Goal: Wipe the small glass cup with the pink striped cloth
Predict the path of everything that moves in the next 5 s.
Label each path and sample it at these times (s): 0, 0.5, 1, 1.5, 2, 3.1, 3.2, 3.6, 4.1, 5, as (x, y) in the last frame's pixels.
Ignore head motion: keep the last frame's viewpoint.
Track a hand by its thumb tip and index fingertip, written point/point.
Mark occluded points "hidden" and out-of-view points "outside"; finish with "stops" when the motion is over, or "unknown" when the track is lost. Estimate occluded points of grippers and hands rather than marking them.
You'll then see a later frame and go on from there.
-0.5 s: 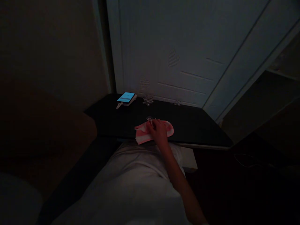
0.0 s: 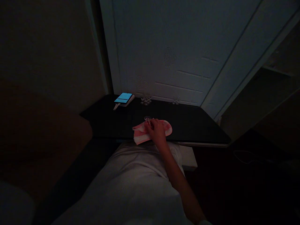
small glass cup: (147, 119) (148, 120) (148, 120) (145, 120) (140, 120) (146, 118) (145, 117) (146, 120) (146, 124) (150, 121)
right hand: (147, 124)/(148, 125) (147, 124)/(148, 125) (147, 124)/(149, 125) (149, 125)/(148, 125) (148, 126)/(145, 124) (153, 123)/(150, 123) (153, 124)/(150, 123) (153, 123)/(150, 123) (150, 122)/(151, 121) (153, 120)/(153, 118)

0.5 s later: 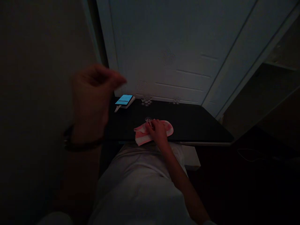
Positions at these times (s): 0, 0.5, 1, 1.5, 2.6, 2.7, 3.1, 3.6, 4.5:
small glass cup: (148, 121) (148, 121) (146, 121) (140, 121) (147, 119) (146, 118) (146, 121) (147, 124) (150, 121)
left hand: (120, 82)/(123, 82) (145, 124)/(146, 123) (147, 123)/(147, 120) (143, 121)/(141, 119) (143, 122)/(142, 119) (143, 122)/(141, 118) (146, 124)/(145, 120) (149, 128)/(151, 121) (146, 123)/(147, 123)
right hand: (148, 124)/(149, 125) (148, 125)/(149, 126) (149, 125)/(149, 125) (149, 127)/(146, 125) (154, 124)/(151, 124) (153, 124)/(150, 124) (153, 124)/(151, 124) (151, 123)/(152, 122) (153, 121)/(153, 119)

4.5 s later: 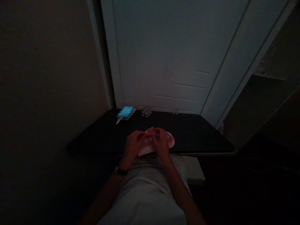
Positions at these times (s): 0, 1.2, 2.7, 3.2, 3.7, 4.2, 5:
left hand: (147, 135)/(147, 135) (151, 130)/(153, 129) (149, 134)/(150, 129) (147, 134)/(149, 129) (149, 135)/(149, 130) stops

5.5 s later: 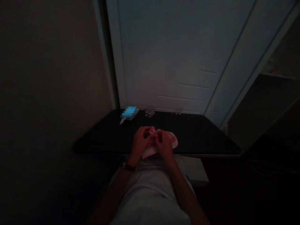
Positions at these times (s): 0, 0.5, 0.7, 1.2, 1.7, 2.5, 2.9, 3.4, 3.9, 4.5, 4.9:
left hand: (154, 134)/(153, 129) (154, 134)/(153, 129) (154, 134)/(151, 127) (151, 133)/(146, 123) (150, 133)/(146, 124) (151, 134)/(151, 128) (150, 132)/(150, 128) (149, 131)/(149, 129) (151, 131)/(152, 128) stops

